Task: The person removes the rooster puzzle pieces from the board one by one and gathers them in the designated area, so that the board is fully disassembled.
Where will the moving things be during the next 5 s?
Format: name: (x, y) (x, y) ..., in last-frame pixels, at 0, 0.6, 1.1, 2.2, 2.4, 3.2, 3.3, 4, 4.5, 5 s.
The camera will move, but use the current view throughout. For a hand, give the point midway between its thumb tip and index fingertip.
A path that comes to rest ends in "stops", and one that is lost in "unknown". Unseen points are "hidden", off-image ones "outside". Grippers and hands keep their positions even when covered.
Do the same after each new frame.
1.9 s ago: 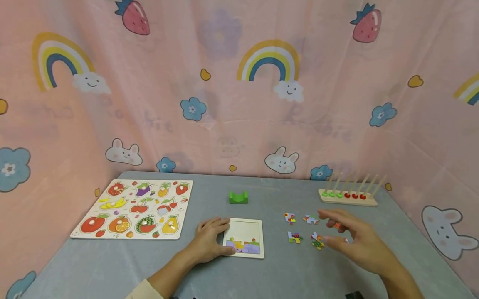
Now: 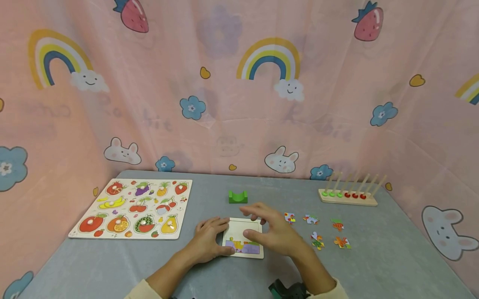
purple corner puzzle piece with yellow tab and pink flower: (229, 245) (229, 245) (229, 245) (229, 245) (229, 245) (230, 245) (230, 245) (230, 243) (232, 239) (238, 236)
right hand: (247, 220) (241, 227) (238, 234) (242, 241) (243, 241) (243, 239) (243, 239) (238, 241) (241, 234) (247, 231)

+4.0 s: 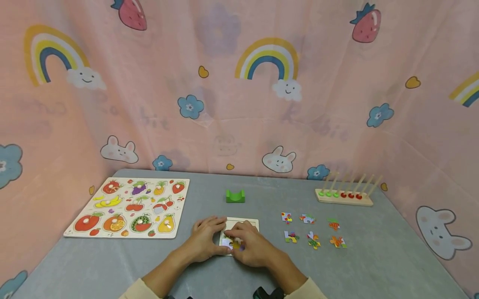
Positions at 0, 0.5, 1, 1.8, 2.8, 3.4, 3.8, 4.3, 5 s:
purple corner puzzle piece with yellow tab and pink flower: (228, 243) (229, 239) (235, 235) (256, 237) (288, 246) (299, 256) (296, 260) (295, 261) (294, 264)
right hand: (235, 240) (239, 234) (244, 231) (264, 233) (295, 243) (305, 251) (301, 254) (300, 257) (304, 243)

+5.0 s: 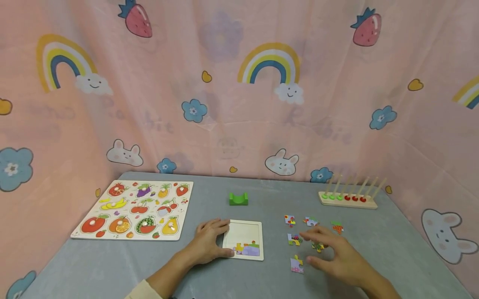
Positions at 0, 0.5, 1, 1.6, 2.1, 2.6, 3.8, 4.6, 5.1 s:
right hand: (307, 245) (297, 235) (277, 228) (257, 225) (249, 229) (249, 236) (250, 250) stops

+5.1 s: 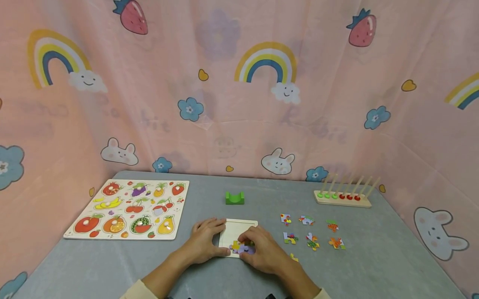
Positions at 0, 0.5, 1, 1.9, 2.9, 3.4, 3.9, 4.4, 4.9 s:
yellow and purple edge puzzle piece: (237, 248) (238, 247) (243, 238) (277, 236) (312, 243) (319, 252) (318, 259) (317, 264) (317, 268)
right hand: (246, 247) (247, 246) (251, 236) (284, 234) (320, 239) (327, 248) (325, 254) (323, 257) (326, 254)

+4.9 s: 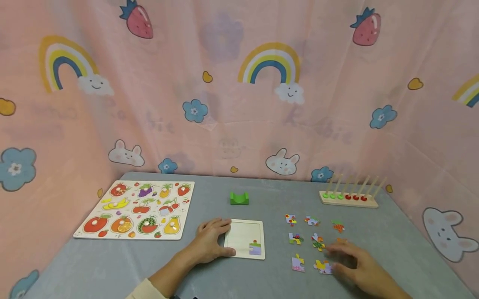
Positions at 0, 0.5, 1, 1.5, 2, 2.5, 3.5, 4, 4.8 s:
right hand: (332, 255) (334, 244) (325, 232) (301, 224) (275, 221) (263, 225) (258, 240) (258, 247) (260, 246)

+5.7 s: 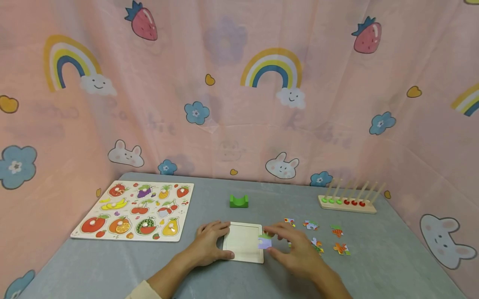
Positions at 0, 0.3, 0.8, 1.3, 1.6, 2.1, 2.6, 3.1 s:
purple corner puzzle piece with green stripe: (265, 243) (273, 244) (294, 247) (316, 248) (329, 253) (343, 260) (348, 268) (348, 270)
right hand: (271, 239) (279, 241) (300, 243) (320, 245) (333, 248) (346, 254) (353, 262) (353, 267)

